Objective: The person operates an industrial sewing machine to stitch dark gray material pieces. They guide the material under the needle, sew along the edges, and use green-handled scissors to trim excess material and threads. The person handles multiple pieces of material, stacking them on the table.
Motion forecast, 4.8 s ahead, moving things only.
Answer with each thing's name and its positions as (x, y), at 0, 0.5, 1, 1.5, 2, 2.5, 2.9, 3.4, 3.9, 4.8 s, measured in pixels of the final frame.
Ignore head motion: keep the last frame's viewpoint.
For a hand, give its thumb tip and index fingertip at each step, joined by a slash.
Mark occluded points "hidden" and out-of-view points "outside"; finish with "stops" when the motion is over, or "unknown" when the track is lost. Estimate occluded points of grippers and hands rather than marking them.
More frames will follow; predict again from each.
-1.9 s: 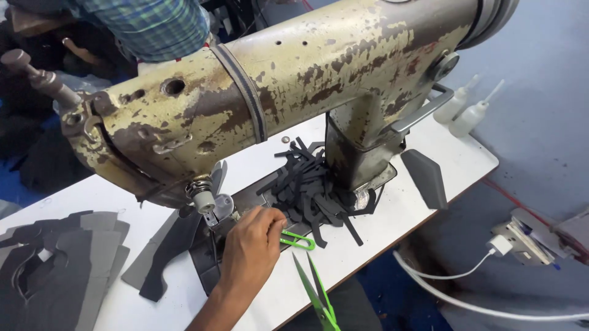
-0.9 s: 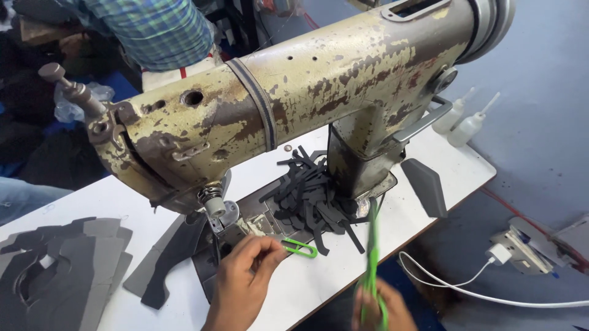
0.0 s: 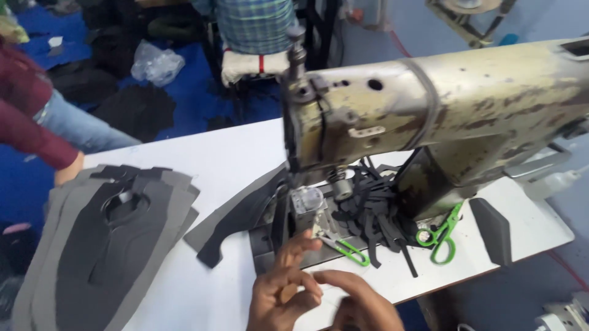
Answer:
left hand: (324, 299)/(318, 294) (269, 253)/(283, 251) (296, 260)/(298, 249) (250, 219)/(253, 208) (278, 204)/(257, 172) (276, 211)/(275, 202) (274, 207)/(274, 197) (281, 195)/(263, 167) (275, 191)/(265, 169) (273, 191)/(263, 167)
right hand: (339, 317)/(334, 292) (321, 264)/(314, 255) (322, 254)/(318, 247) (327, 233)/(330, 228) (306, 202)/(307, 204) (305, 205)/(306, 199) (306, 209)/(307, 202) (301, 207)/(291, 201) (296, 208)/(285, 200) (286, 198)/(287, 191)

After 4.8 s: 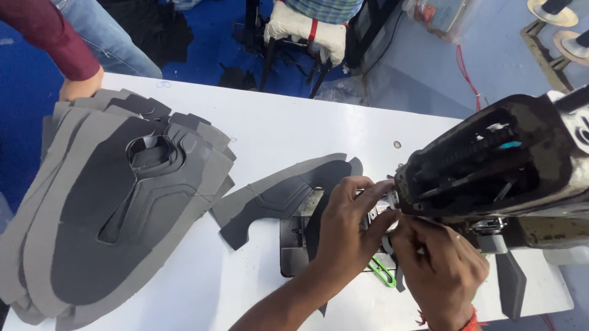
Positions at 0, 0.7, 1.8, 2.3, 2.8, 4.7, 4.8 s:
green-handled scissors: (485, 271) (485, 271) (485, 271) (485, 271) (485, 271) (397, 327) (389, 323)
left hand: (393, 212)/(391, 181) (382, 212)/(386, 182) (380, 315)/(376, 309) unknown
right hand: (403, 224)/(413, 219) (399, 217)/(408, 211) (427, 280)/(437, 268) (413, 277)/(397, 266) unknown

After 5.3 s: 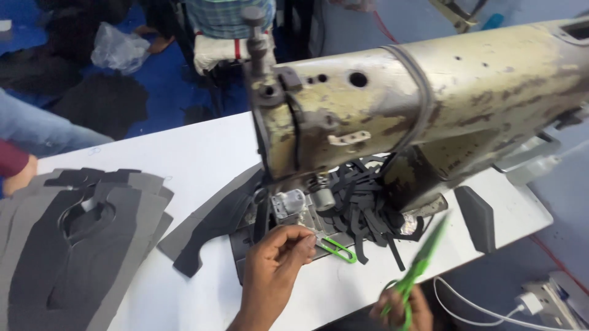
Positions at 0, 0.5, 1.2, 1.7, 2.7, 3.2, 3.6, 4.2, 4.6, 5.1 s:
green-handled scissors: (410, 278) (418, 228) (413, 233) stops
left hand: (311, 240)/(315, 238) (259, 214)/(258, 206) (250, 207)/(246, 202) (252, 207)/(248, 203) (254, 208)/(248, 203) (253, 207)/(247, 202) (254, 208)/(249, 202) (258, 206)/(251, 206) stops
right hand: (395, 294)/(391, 292) (403, 241)/(420, 248) (330, 263)/(335, 259) (331, 265)/(335, 259) (329, 264)/(334, 259) (329, 264)/(333, 258) (329, 265)/(333, 259) (330, 267)/(335, 261) (305, 230)/(306, 222) (267, 208)/(267, 198)

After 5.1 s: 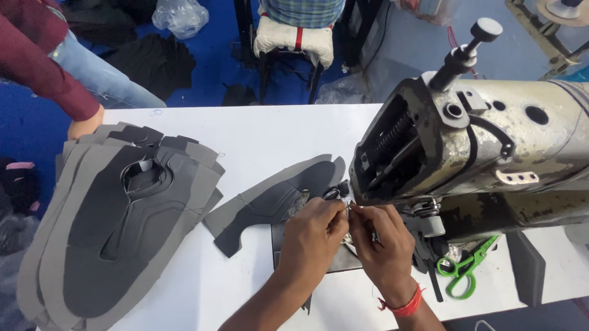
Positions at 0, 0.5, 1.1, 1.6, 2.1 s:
right hand: (354, 215)/(358, 206) (351, 216)/(356, 206) (358, 213)/(365, 207) (361, 275)/(346, 281) (401, 290)/(389, 278)

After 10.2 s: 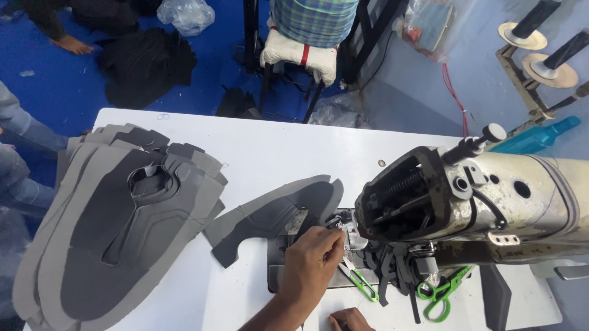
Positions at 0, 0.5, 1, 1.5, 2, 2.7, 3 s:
right hand: (328, 318)/(333, 316) (329, 316)/(335, 317) (330, 315)/(335, 316) (373, 276)/(373, 270) (357, 247)/(359, 234) (361, 248)/(365, 238) (412, 251)/(404, 258)

